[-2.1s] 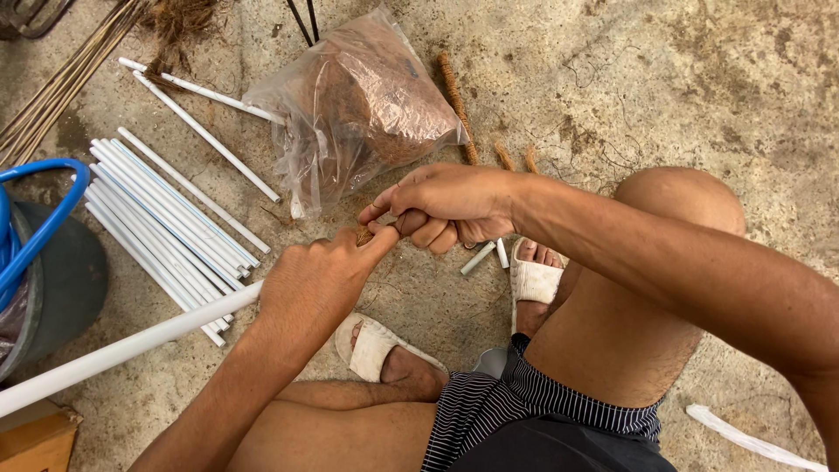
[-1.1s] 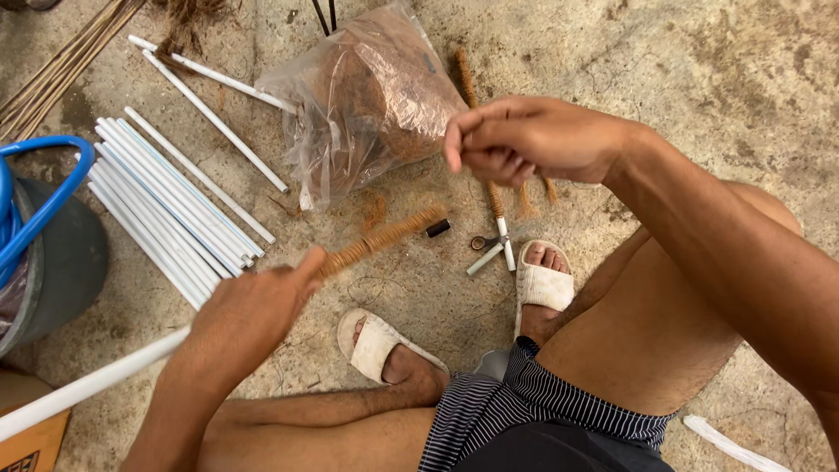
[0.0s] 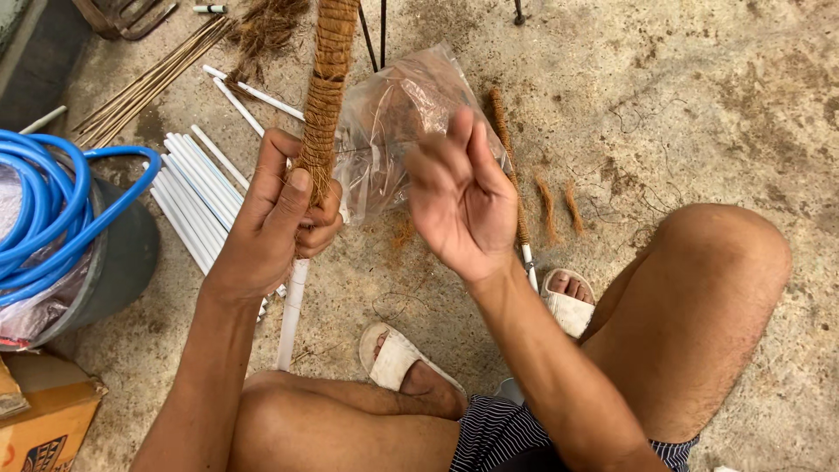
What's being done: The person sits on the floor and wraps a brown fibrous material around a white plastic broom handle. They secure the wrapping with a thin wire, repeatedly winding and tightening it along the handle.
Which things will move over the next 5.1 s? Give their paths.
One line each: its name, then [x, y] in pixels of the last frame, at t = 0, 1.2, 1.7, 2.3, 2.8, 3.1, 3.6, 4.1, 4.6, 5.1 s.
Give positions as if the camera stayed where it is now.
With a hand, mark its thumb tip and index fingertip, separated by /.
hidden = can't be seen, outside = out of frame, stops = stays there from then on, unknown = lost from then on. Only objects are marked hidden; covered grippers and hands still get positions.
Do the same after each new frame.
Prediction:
white plastic pole wrapped in brown fiber: [315, 177] [367, 178] [365, 193] [359, 245] [368, 262] [361, 266] [335, 265] [321, 276] [346, 267] [344, 196]
thin black wire: [392, 187] [396, 191] hidden hidden [411, 214] [408, 213] hidden hidden hidden [368, 217]
left hand: [301, 173]/[307, 174] [378, 190]/[365, 175] [389, 199]/[376, 178] [400, 258]/[408, 216] [416, 265]/[410, 230] [397, 259]/[417, 219] [349, 258]/[389, 243] [350, 286]/[343, 280] [349, 280]/[344, 279] [340, 193]/[338, 189]
right hand: [461, 127]/[437, 125] [415, 214]/[401, 228] [417, 217]/[415, 240] [433, 211]/[427, 235] [420, 175]/[408, 205] [420, 177]/[407, 206] [443, 199]/[425, 219] [484, 143]/[451, 157] [479, 177]/[470, 191] [384, 233]/[368, 257]

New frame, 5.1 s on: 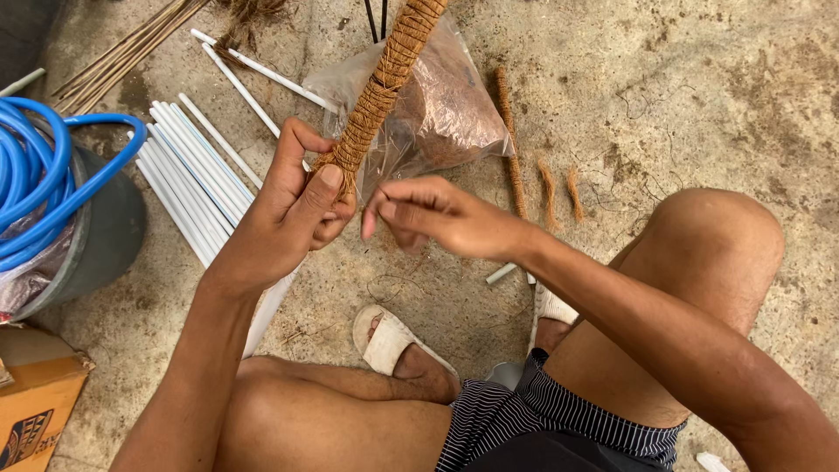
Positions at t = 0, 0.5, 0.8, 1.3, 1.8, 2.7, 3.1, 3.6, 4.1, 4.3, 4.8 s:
white plastic pole wrapped in brown fiber: [338, 173] [351, 169] [422, 226] [449, 244] [477, 267] [506, 304] [498, 303] [422, 212] [375, 172] [368, 183] [412, 176]
thin black wire: [363, 197] [378, 190] [387, 187] [402, 180] [439, 204] [460, 230] [444, 246] [417, 216] [393, 189] hidden hidden
left hand: [334, 169]/[332, 165] [345, 177]/[343, 172] [423, 238]/[419, 227] [446, 260]/[441, 228] [466, 284]/[458, 286] [485, 335]/[469, 324] [483, 339]/[460, 322] [420, 238]/[407, 247] [354, 184]/[383, 213] [341, 187]/[379, 216] [399, 194]/[384, 179]
right hand: [380, 213]/[362, 238] [502, 91]/[479, 45] [418, 176]/[404, 184] [425, 198]/[448, 218] [431, 161]/[435, 183] [444, 184]/[457, 216] [424, 186]/[445, 218] [424, 204]/[417, 228] [418, 179]/[406, 208] [419, 187]/[403, 214] [426, 198]/[434, 234]

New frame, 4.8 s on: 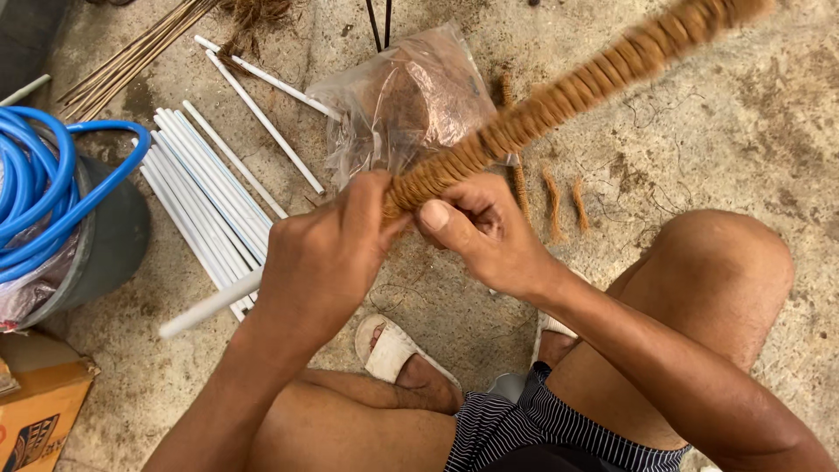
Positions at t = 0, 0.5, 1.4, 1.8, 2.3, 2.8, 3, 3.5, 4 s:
white plastic pole wrapped in brown fiber: [413, 187] [465, 343] [462, 397] [443, 419] [459, 431] [472, 331] [450, 242] [398, 185] [404, 190]
thin black wire: hidden hidden [501, 358] [518, 385] [480, 372] [450, 305] [440, 281] [417, 228] [421, 219]
left hand: [400, 206]/[385, 190] [456, 410]/[423, 272] [446, 381]/[433, 388] outside/[464, 433] [482, 445]/[458, 430] [476, 344]/[447, 326] [451, 275]/[424, 249] [394, 204]/[394, 241] [412, 218]/[388, 177]
right hand: [427, 212]/[435, 247] [490, 360]/[505, 334] [528, 412]/[527, 385] [497, 367]/[522, 372] [470, 350]/[491, 345] [489, 317]/[499, 328] [479, 286]/[487, 302] [447, 243]/[430, 262] [447, 240]/[434, 261]

